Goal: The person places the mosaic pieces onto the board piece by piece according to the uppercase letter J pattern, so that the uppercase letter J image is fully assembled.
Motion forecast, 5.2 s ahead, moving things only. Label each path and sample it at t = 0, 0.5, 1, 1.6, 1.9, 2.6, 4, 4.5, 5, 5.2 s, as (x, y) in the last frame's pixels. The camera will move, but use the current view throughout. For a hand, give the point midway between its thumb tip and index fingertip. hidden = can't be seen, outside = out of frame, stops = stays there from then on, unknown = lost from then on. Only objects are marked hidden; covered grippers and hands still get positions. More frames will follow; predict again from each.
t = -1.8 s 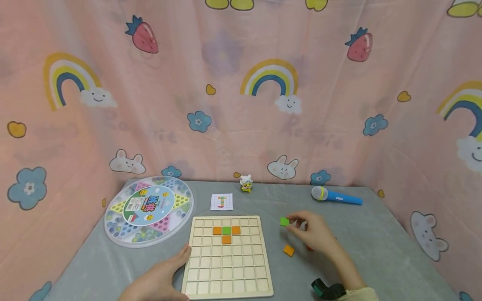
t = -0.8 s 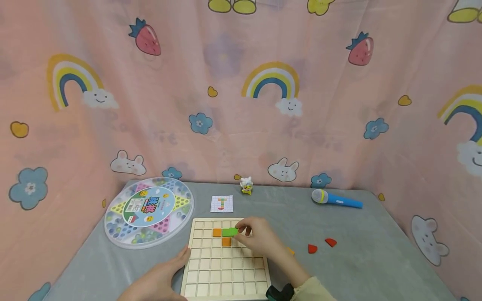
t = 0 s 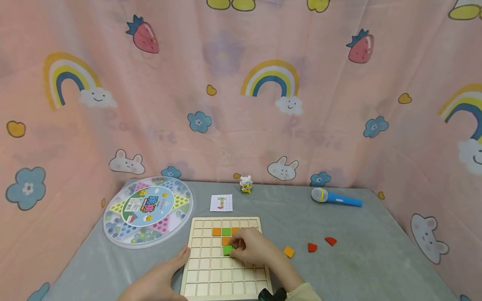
right hand: (235, 249) (234, 250) (234, 251) (235, 245) (239, 240) (276, 224) (294, 253) (295, 252) stops

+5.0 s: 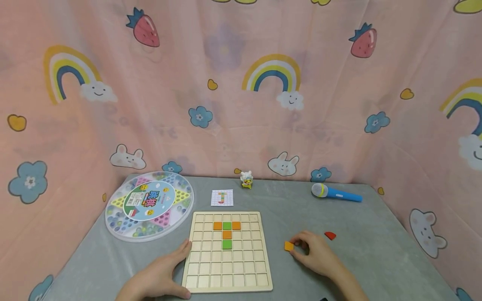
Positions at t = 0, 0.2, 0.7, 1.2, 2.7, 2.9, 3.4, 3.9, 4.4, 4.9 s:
orange square tile: (288, 246) (289, 242) (286, 234) (268, 228) (226, 251) (227, 254) stops
right hand: (295, 247) (296, 244) (292, 233) (276, 229) (234, 251) (235, 254) (235, 256) (234, 255) (243, 237) (294, 224)

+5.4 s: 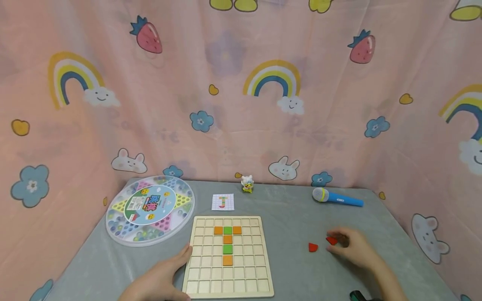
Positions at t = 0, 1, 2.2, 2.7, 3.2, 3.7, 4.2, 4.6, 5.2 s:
red quarter-circle tile: (331, 241) (327, 241) (276, 228) (243, 244) (228, 263) (228, 273) stops
right hand: (331, 240) (330, 240) (280, 228) (247, 243) (233, 263) (233, 272) (235, 270) (235, 270) (236, 263)

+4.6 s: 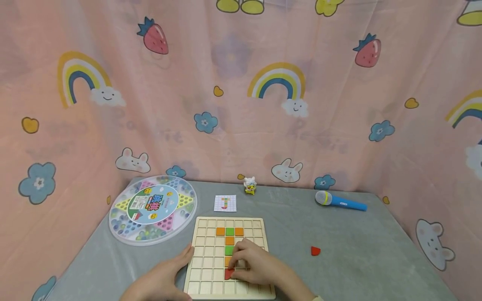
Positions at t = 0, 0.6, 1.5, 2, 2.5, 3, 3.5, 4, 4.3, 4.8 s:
red quarter-circle tile: (316, 251) (316, 251) (316, 251) (316, 251) (316, 251) (315, 247) (315, 254) (316, 252) (315, 251) (305, 240)
right hand: (236, 272) (238, 265) (303, 231) (319, 249) (318, 250) (317, 248) (319, 250) (318, 252) (319, 251) (309, 240)

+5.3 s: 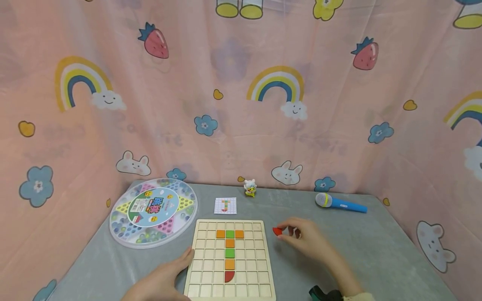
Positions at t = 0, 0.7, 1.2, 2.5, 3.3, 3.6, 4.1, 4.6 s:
red quarter-circle tile: (278, 231) (242, 230) (227, 233) (219, 272) stops
right hand: (283, 231) (248, 231) (233, 234) (225, 273) stops

